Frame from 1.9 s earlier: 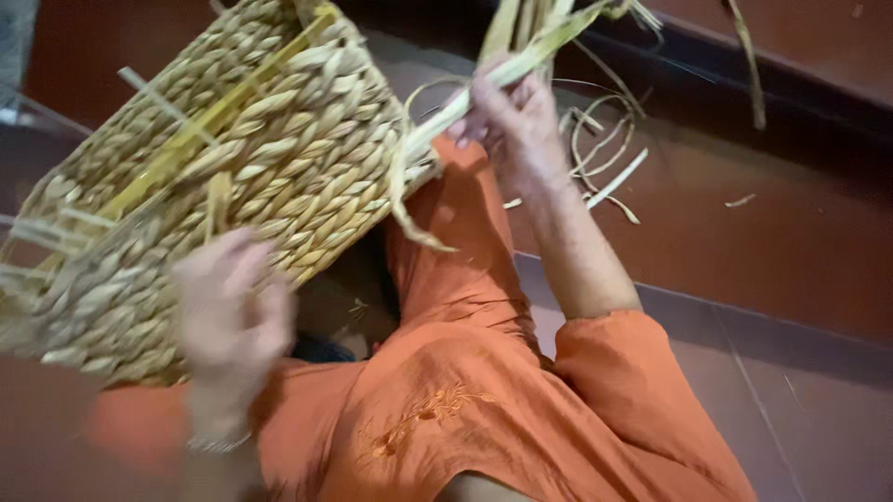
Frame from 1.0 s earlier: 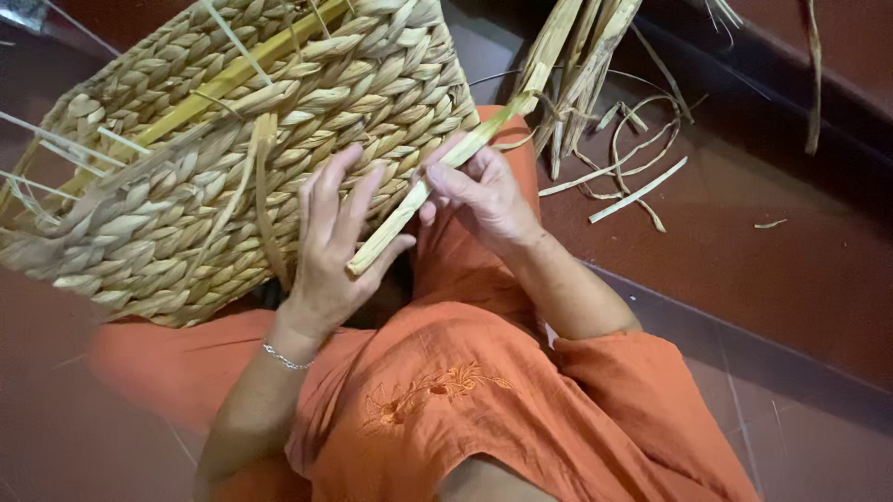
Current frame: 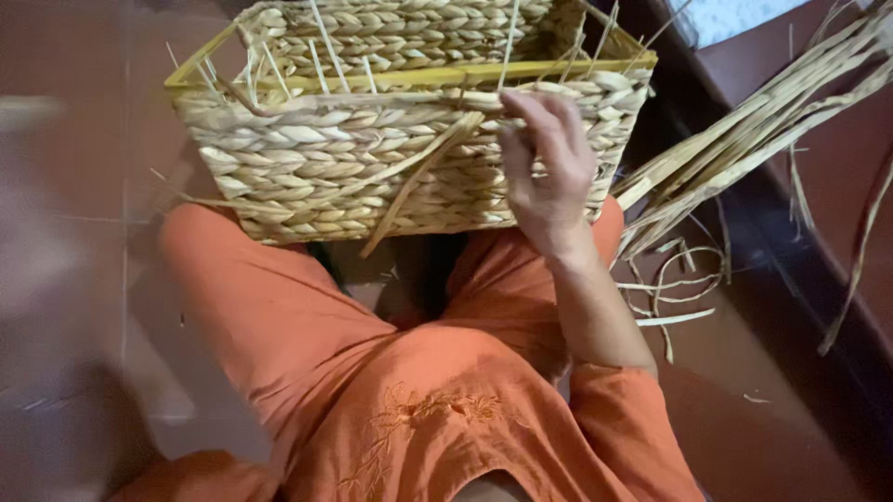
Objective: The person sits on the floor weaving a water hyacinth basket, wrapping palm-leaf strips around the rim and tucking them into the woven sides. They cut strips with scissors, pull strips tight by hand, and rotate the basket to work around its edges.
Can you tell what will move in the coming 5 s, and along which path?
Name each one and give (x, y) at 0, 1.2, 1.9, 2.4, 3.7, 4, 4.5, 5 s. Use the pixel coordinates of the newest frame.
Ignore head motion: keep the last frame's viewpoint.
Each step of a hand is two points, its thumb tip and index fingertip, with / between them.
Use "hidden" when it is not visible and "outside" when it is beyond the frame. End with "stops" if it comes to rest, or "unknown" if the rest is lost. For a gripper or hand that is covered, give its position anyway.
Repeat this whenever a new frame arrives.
long greenish hyacinth strip: (363, 100) (272, 170) (283, 171) (277, 161) (273, 188) (356, 206) (337, 216) (338, 207)
left hand: (91, 143)/(102, 115) (451, 105)/(459, 97) (360, 200)/(357, 170) (178, 157)/(191, 130) (406, 169)/(428, 141) (384, 114)/(367, 55) (404, 98)/(422, 83) (424, 107)/(435, 106)
right hand: (501, 121)/(509, 87) (480, 91)/(484, 82) (485, 121)/(453, 89) (447, 129)/(436, 111) (454, 166)/(452, 154) (451, 167)/(452, 153) (449, 170)/(454, 156) (455, 163)/(460, 143)

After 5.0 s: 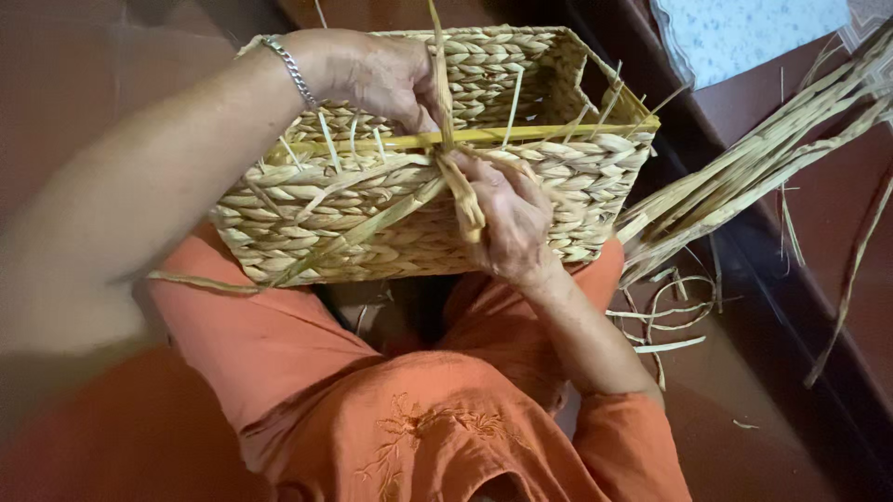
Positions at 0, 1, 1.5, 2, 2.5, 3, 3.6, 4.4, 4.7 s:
woven water hyacinth basket: (426, 153) (421, 155) (415, 161) (415, 155) (418, 147) (412, 143) (407, 146) (411, 146) (418, 145)
left hand: (427, 139)/(438, 136) (299, 112)/(295, 90) (292, 58)/(267, 26) (363, 129)/(356, 125) (333, 166)/(327, 154) (310, 125)/(298, 129) (347, 200)/(359, 169) (289, 320)/(298, 281) (185, 207)/(184, 203)
right hand: (458, 202)/(465, 183) (510, 179)/(523, 167) (616, 142)/(639, 105) (602, 135)/(626, 113) (612, 125)/(636, 96) (609, 120)/(632, 94) (606, 136)/(633, 112) (616, 134)/(640, 109) (618, 129)/(658, 99)

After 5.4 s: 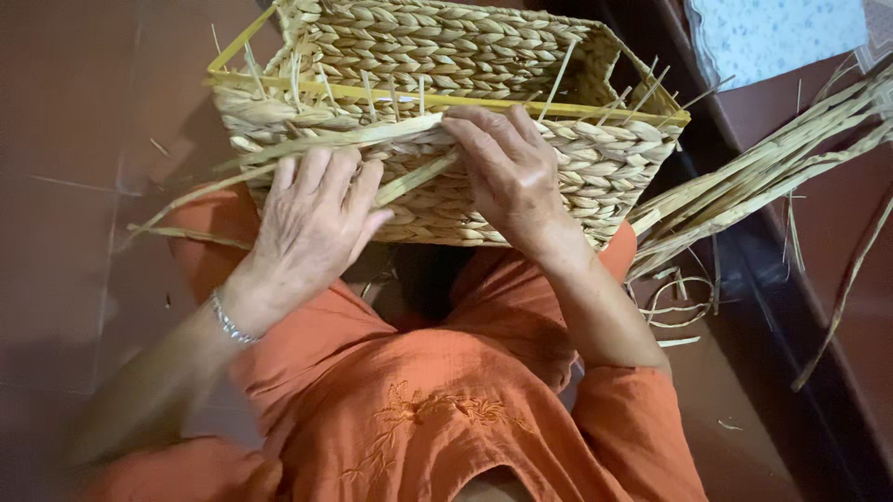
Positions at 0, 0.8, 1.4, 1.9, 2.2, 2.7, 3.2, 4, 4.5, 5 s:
long greenish hyacinth strip: (391, 191) (388, 160) (384, 152) (357, 159) (346, 162) (381, 107) (384, 148) (301, 114) (277, 118) (274, 113)
left hand: (385, 222)/(376, 166) (371, 167)/(368, 150) (362, 141)/(365, 133) (403, 134)/(406, 85) (416, 147)/(418, 138) (364, 121)/(370, 93) (358, 164)/(356, 159) (357, 169)/(356, 162) (400, 133)/(401, 115) (405, 164)/(401, 165)
right hand: (465, 145)/(452, 120) (456, 139)/(447, 128) (441, 156)/(437, 122) (463, 124)/(456, 111) (454, 122)/(449, 104) (431, 146)/(435, 124) (441, 115)/(451, 119) (433, 132)/(421, 106) (441, 121)/(438, 105) (423, 109)/(421, 93)

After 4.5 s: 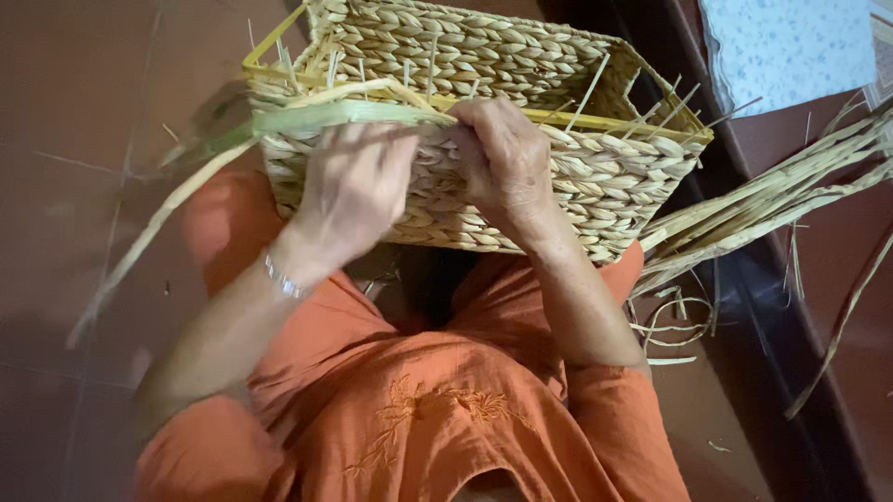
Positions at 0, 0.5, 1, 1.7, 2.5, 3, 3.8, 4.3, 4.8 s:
woven water hyacinth basket: (472, 131) (471, 130) (474, 131) (459, 155) (399, 154) (401, 142) hidden hidden hidden
long greenish hyacinth strip: (300, 119) (298, 113) (366, 176) (363, 199) stops
thin tan hyacinth strip: (846, 318) (846, 318) (846, 318) (846, 318) (846, 318) (846, 318) (846, 318) (836, 427) (871, 405)
thick pale hyacinth strip: hidden hidden hidden hidden (710, 291) (717, 331) (723, 308) (740, 285) (740, 285)
left hand: (417, 140)/(419, 122) (420, 171)/(416, 172) (357, 131)/(347, 125) (272, 129)/(248, 130) (229, 136)/(210, 124) (220, 134)/(202, 118) unknown
right hand: (458, 131)/(457, 115) (441, 118)/(441, 103) (442, 113)/(442, 113) (651, 200)/(663, 179) (661, 274)/(661, 281) (667, 298)/(703, 308) (648, 266)/(652, 266) (762, 387)/(804, 421) (630, 293)/(635, 290)

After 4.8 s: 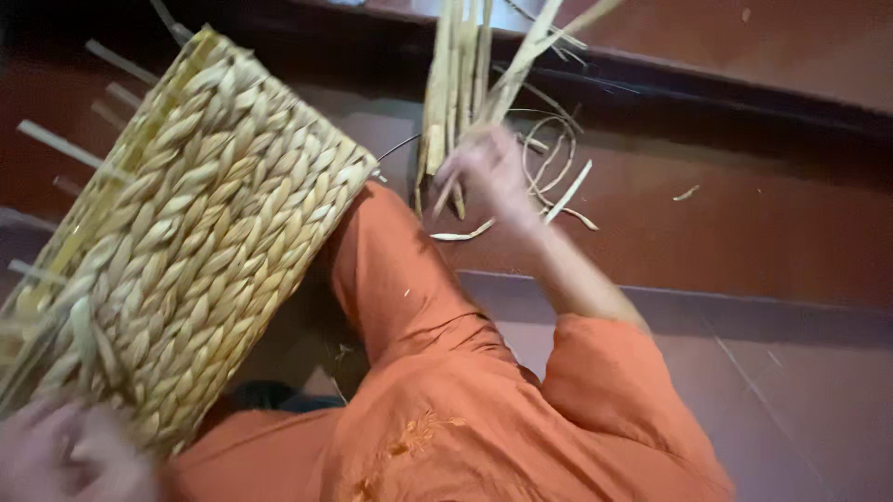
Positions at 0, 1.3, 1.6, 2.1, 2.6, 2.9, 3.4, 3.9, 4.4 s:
woven water hyacinth basket: hidden (122, 233) (122, 233) (122, 233) (122, 197) (101, 203) (121, 200) (132, 195) (121, 198)
long greenish hyacinth strip: (87, 349) (87, 349) (87, 349) (87, 349) (116, 298) (120, 291) (127, 281) (133, 272) (108, 278)
thin tan hyacinth strip: (523, 70) (197, 324) (198, 372) (175, 438) outside outside outside outside outside
right hand: (462, 150)/(466, 141) (274, 283)/(241, 265) (268, 342)/(260, 330) (244, 384)/(216, 375) (126, 193)/(77, 176) (135, 201)/(111, 196) (153, 207)/(132, 209) (109, 183)/(71, 180) (110, 203)/(74, 218)

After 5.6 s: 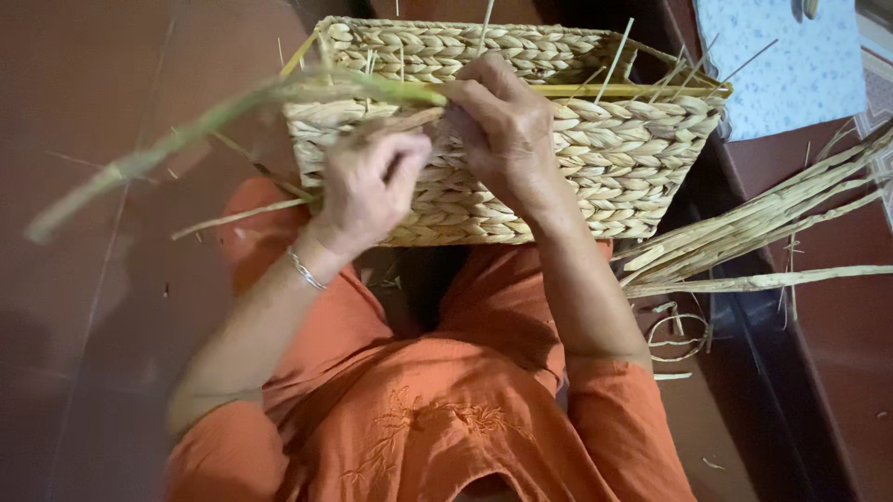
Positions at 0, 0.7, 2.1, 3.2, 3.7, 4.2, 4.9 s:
woven water hyacinth basket: (502, 128) (502, 129) (503, 129) (497, 127) (501, 130) (501, 135) (493, 163)
long greenish hyacinth strip: (279, 91) (391, 119) (319, 106) (320, 80) (378, 172) (389, 175) (371, 177)
left hand: (421, 139)/(419, 139) (381, 118)/(371, 125) (327, 141)/(339, 130) (402, 182)/(403, 161) (359, 137)/(342, 124) (367, 165)/(354, 161) (349, 205)/(345, 182)
right hand: (449, 105)/(441, 92) (437, 98)/(445, 107) (416, 122)/(415, 100) (403, 113)/(404, 106) (403, 106)/(410, 105) (416, 105)/(426, 108) (386, 126)/(371, 112)

